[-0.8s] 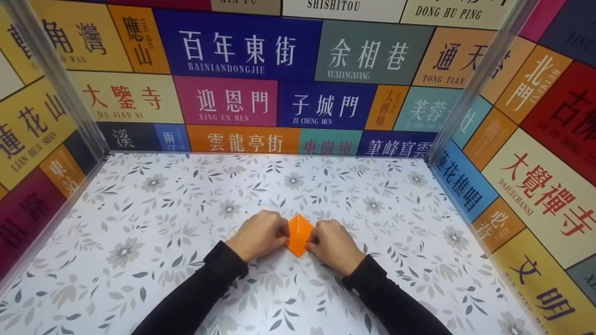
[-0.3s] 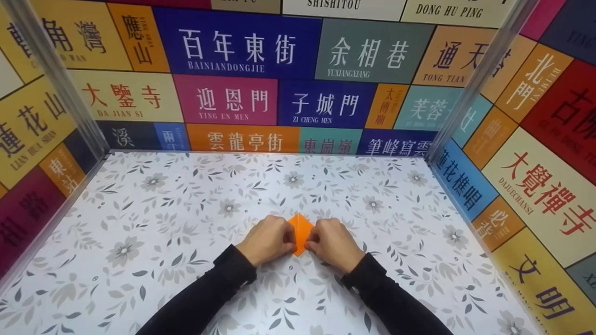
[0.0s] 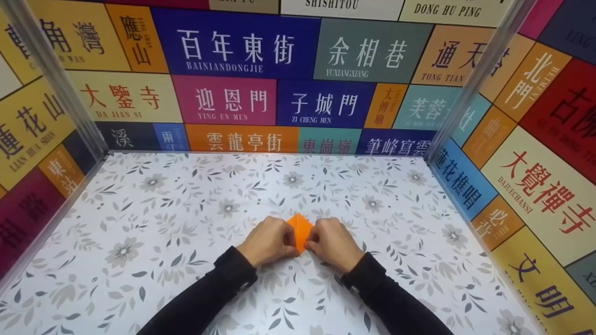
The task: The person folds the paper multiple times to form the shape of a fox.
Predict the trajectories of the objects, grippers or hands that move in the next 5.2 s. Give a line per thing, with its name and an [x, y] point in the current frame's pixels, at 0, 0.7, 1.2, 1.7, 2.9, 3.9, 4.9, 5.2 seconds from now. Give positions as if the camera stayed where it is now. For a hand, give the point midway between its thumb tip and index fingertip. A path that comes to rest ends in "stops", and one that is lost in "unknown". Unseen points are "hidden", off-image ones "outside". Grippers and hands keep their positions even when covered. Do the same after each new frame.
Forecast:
left hand: [302, 245] [296, 241] [280, 226] [279, 222] [298, 242] [299, 244] [300, 243] [299, 238]
right hand: [312, 239] [311, 238] [312, 239] [311, 239] [307, 240] [318, 231] [324, 221] [324, 219]

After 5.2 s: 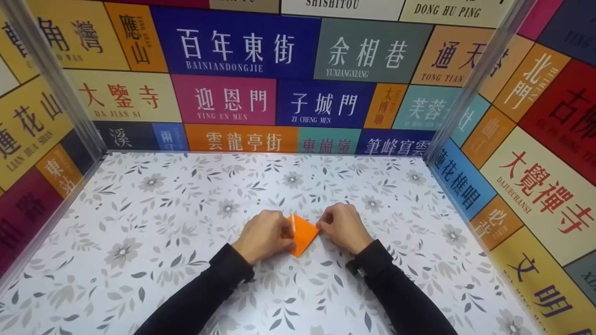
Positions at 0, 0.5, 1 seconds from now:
left hand: [300, 238] [295, 223] [284, 214]

